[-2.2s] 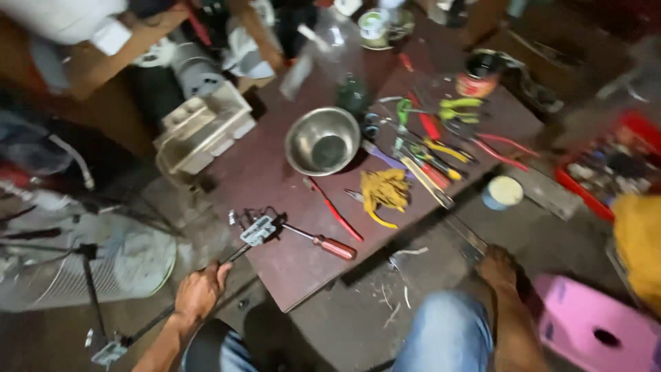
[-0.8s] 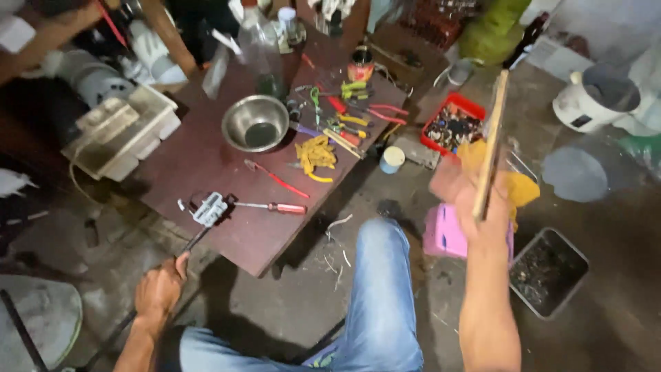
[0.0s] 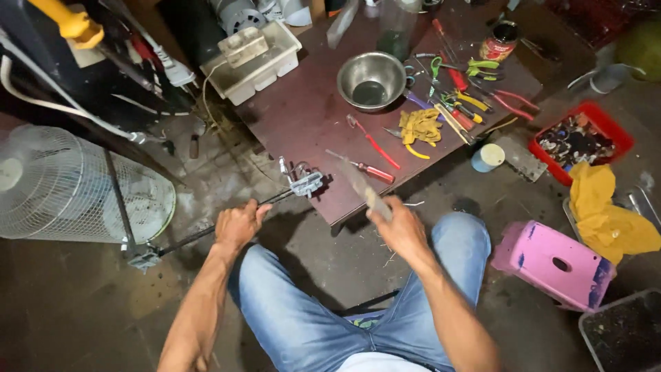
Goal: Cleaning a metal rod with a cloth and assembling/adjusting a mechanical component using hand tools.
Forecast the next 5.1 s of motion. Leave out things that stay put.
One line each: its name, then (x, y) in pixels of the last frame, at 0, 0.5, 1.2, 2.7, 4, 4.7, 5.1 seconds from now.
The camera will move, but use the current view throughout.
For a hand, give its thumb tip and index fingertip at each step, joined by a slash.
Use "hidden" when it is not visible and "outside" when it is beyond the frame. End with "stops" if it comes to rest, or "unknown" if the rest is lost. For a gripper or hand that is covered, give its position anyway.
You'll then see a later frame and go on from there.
bent black metal rod with valves: (212, 230) (210, 233) (216, 246) (212, 248) (214, 246) (226, 249) (222, 249)
flat metal file: (364, 188) (339, 188) (337, 184) (332, 166) (338, 171) (521, 186) (546, 252)
left hand: (269, 208)/(251, 213) (274, 207)/(257, 216) (278, 208)/(261, 223) (278, 204)/(265, 222) (279, 204)/(266, 223) (281, 208)/(268, 223) (275, 226)/(260, 233)
right hand: (371, 217)/(381, 204) (343, 219)/(343, 207) (337, 207)/(337, 193) (333, 199)/(334, 184) (338, 202)/(341, 189) (496, 221)/(519, 211) (537, 259)/(558, 267)

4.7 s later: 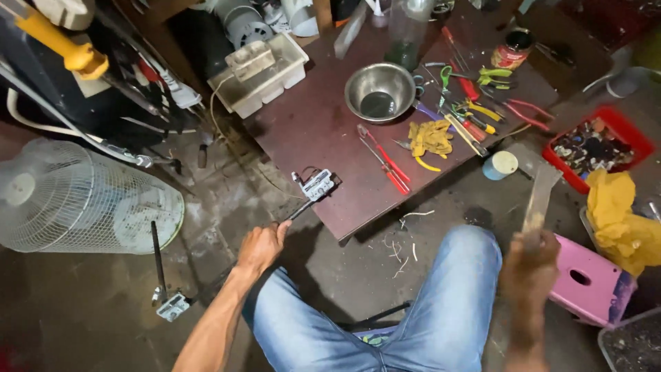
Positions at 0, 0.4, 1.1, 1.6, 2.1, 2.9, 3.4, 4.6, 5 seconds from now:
bent black metal rod with valves: (232, 269) (228, 270) (235, 263) (217, 274) (224, 266) (238, 277) (243, 281) (228, 288) (232, 288)
flat metal file: (538, 205) (565, 269) (588, 296) stops
small yellow cloth: (430, 137) (430, 137) (430, 137) (444, 128) (383, 220) (415, 214) (419, 223) (451, 268) (451, 277)
left hand: (288, 226)/(275, 240) (282, 246)/(267, 252) (301, 253)/(279, 256) (288, 254)/(265, 260) (301, 250)/(277, 254) (328, 256)/(301, 261) (330, 262)/(302, 266) (323, 277)/(288, 282) (328, 279)/(293, 283)
right hand: (511, 241)/(536, 230) (555, 275)/(578, 285) (468, 161)/(480, 149) (442, 139)/(455, 129) (368, 230)/(364, 206) (400, 220)/(399, 203) (406, 234)/(408, 216) (420, 281)/(425, 254) (419, 283)/(419, 275)

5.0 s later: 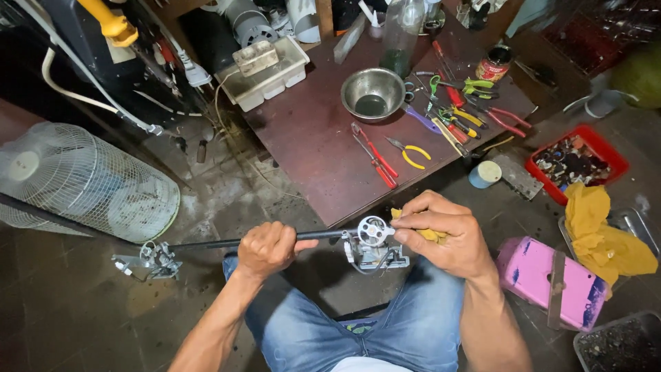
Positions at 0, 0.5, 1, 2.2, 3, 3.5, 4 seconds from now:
bent black metal rod with valves: (227, 244) (257, 233) (368, 205) (413, 203) (414, 201) (413, 204) (428, 212)
small yellow cloth: (421, 227) (446, 216) (512, 232) (558, 235) (561, 243) (561, 250) hidden
left hand: (316, 242)/(284, 246) (351, 227)/(315, 232) (475, 224)/(436, 222) (529, 222)/(495, 220) (524, 229)/(492, 221) (516, 235)/(488, 220) (496, 243)/(493, 249)
right hand: (395, 234)/(395, 227) (462, 202)/(437, 195) (559, 229)/(543, 189) (607, 233)/(594, 224) (615, 248)/(598, 231) (613, 251)/(597, 235) unknown

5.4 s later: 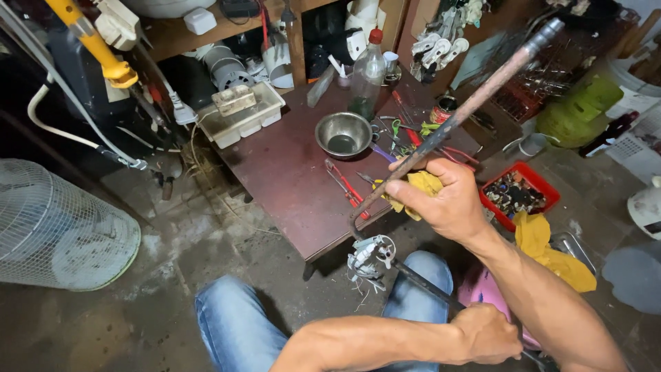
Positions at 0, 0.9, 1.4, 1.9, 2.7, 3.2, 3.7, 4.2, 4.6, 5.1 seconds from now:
bent black metal rod with valves: (423, 284) (383, 207) (368, 160) (313, 223) (281, 290) (285, 253) (310, 249) (311, 255) (280, 293) (263, 281)
small yellow cloth: (415, 190) (433, 219) (439, 229) (440, 228) (451, 174) (404, 255) (360, 258) (346, 245) (312, 263) (303, 255)
left hand: (503, 343)/(494, 348) (502, 243)/(457, 225) (282, 62)/(339, 124) (197, 208)/(247, 217) (177, 270)/(211, 278) (192, 275)/(217, 271) (221, 273)/(254, 269) (219, 300)/(264, 274) outside/(139, 362) outside/(145, 366)

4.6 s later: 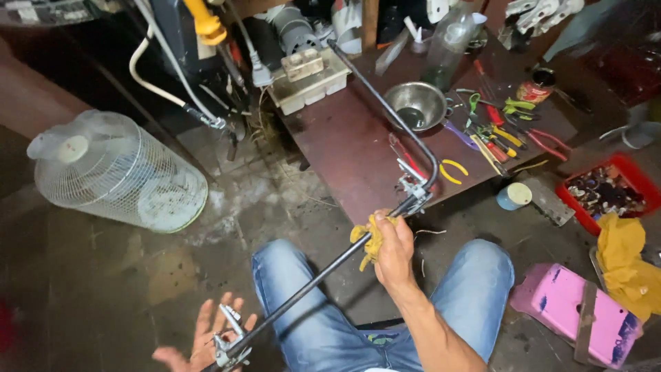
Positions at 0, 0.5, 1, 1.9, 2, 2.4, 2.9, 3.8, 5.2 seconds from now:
bent black metal rod with valves: (336, 263) (319, 249) (323, 239) (310, 237) (310, 236) (309, 240) (347, 215) (329, 219) (321, 210)
small yellow cloth: (370, 239) (359, 230) (416, 220) (337, 218) (365, 205) (332, 223) (309, 229) (407, 174) (414, 171)
left hand: (159, 351)/(209, 303) (174, 332)/(214, 307) (196, 321)/(201, 288) (197, 306)/(187, 274) (197, 302)/(189, 270) (199, 307)/(194, 273) (197, 300)/(196, 271) (197, 297)/(206, 273) (175, 307)/(202, 280)
right hand: (381, 215)/(378, 216) (368, 206)/(368, 207) (419, 212)/(427, 194) (346, 224)/(333, 230) (357, 213)/(350, 227) (321, 232)/(309, 229) (306, 240)/(299, 230) (410, 172)/(412, 168) (401, 138)/(396, 142)

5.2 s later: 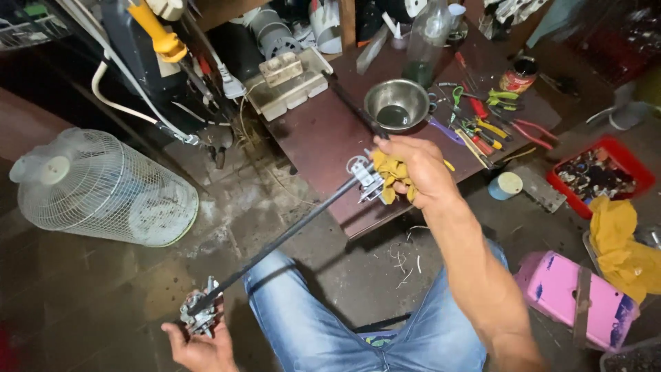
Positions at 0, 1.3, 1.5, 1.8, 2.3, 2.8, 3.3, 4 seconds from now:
bent black metal rod with valves: (305, 219) (310, 183) (313, 187) (315, 202) (322, 207) (334, 214) (333, 216) (353, 221)
small yellow cloth: (393, 176) (364, 157) (368, 173) (398, 169) (374, 192) (392, 191) (395, 200) (409, 203)
left hand: (163, 328)/(190, 297) (293, 191)/(327, 206) (298, 201)/(334, 213) (298, 214)/(333, 226) (305, 219)/(338, 232) (316, 234)/(340, 241) (313, 236)/(336, 240) (325, 241)/(344, 241)
right hand: (377, 143)/(373, 147) (364, 168)/(377, 127) (357, 167)/(364, 156) (421, 138)/(404, 138) (385, 162)/(380, 163) (375, 172)/(377, 188) (386, 178)/(390, 197) (411, 191)/(410, 209)

